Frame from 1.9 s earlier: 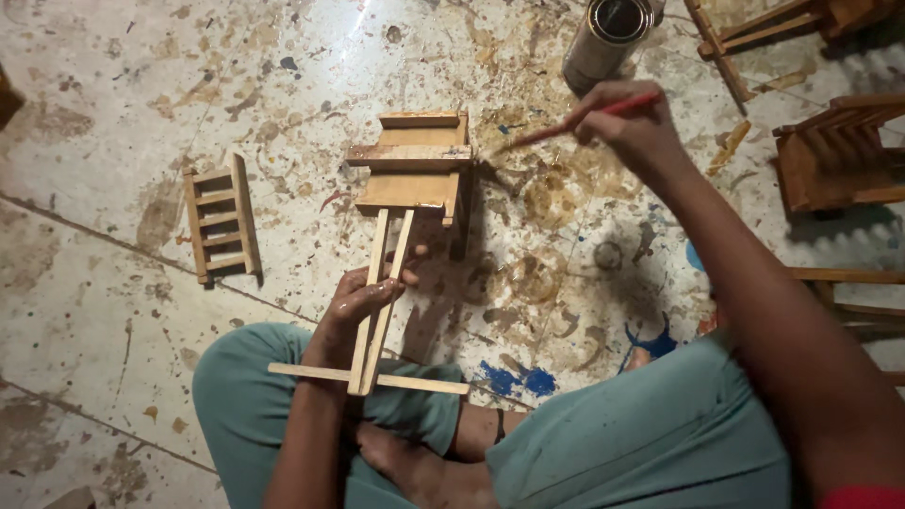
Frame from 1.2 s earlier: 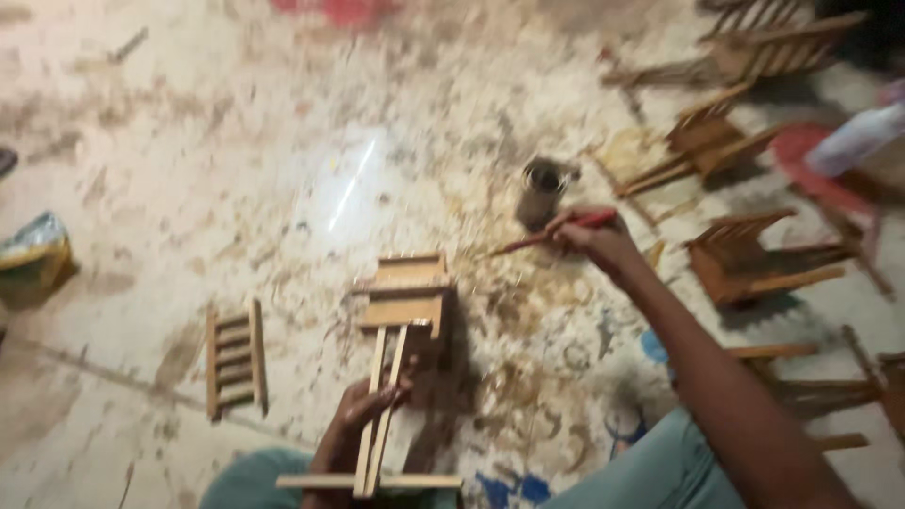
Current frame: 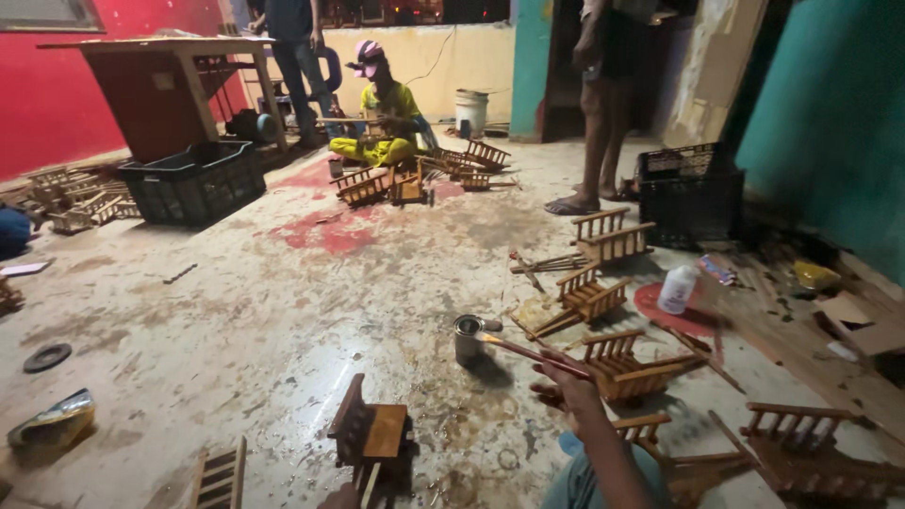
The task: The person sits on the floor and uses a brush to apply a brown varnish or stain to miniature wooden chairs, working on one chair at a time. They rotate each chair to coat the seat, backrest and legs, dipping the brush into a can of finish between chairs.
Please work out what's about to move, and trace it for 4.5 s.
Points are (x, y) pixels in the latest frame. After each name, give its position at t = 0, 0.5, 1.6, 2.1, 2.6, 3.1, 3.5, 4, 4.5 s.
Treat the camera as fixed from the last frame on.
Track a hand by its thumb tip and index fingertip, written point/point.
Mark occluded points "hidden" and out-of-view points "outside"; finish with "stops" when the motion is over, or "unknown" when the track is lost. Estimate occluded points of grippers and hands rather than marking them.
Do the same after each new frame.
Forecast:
red-handled paintbrush: (534, 355) (521, 349) (480, 315) (492, 325) (499, 313) (484, 318) (474, 319) (455, 329) (473, 323)
left hand: (378, 492)/(363, 487) outside outside outside outside outside outside outside outside
right hand: (542, 362)/(540, 348) (525, 333)/(520, 344) (482, 319)/(482, 315) (497, 330)/(495, 324) (499, 317)/(498, 311) (487, 323)/(484, 317) (478, 326)/(470, 321) (465, 346)/(455, 338) (476, 329)/(473, 320)

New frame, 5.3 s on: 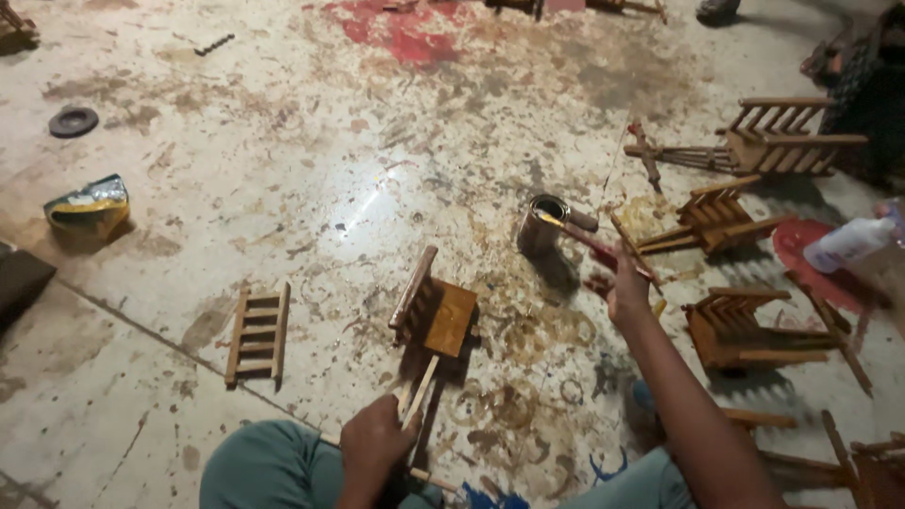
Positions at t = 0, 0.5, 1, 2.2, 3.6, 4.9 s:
miniature wooden cart with long shafts: (438, 322) (445, 303) (466, 280) (458, 274) (456, 274) (446, 283)
red-handled paintbrush: (594, 245) (617, 242) (572, 277) (567, 303) (558, 298) (725, 489)
left hand: (418, 414)/(393, 419) (431, 397)/(408, 401) (440, 395)/(417, 388) (439, 391)/(420, 375) (440, 389)/(421, 374) (445, 382)/(424, 387)
right hand: (619, 234)/(606, 239) (642, 246)/(634, 239) (590, 289)/(582, 278) (581, 319)/(570, 307) (571, 322)/(564, 306) outside

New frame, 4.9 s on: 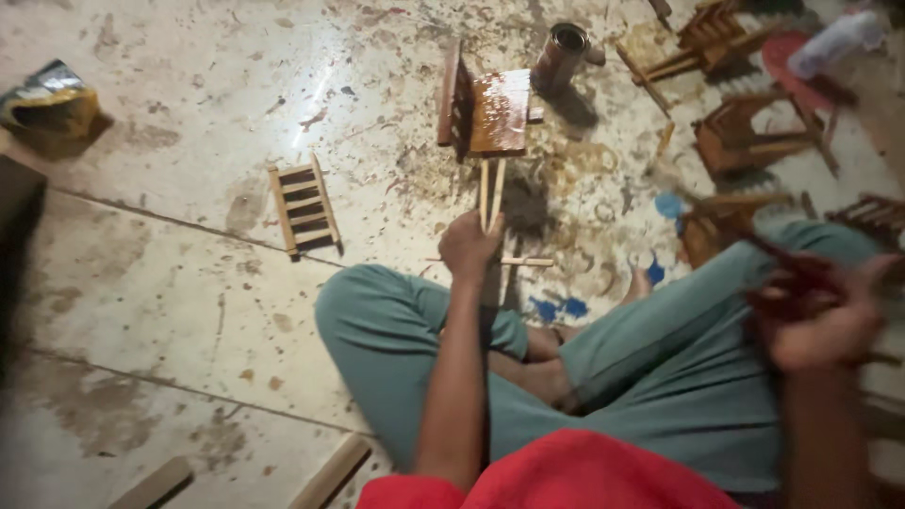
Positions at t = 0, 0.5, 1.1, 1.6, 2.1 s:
miniature wooden cart with long shafts: (489, 120) (533, 193) (598, 179) (606, 222) (591, 234)
red-handled paintbrush: (756, 243) (784, 227) (821, 205) (708, 185) (699, 223)
left hand: (503, 215)/(480, 226) (542, 197)/(517, 192) (547, 254)/(531, 248) (564, 301)/(541, 283) (560, 297)/(567, 304)

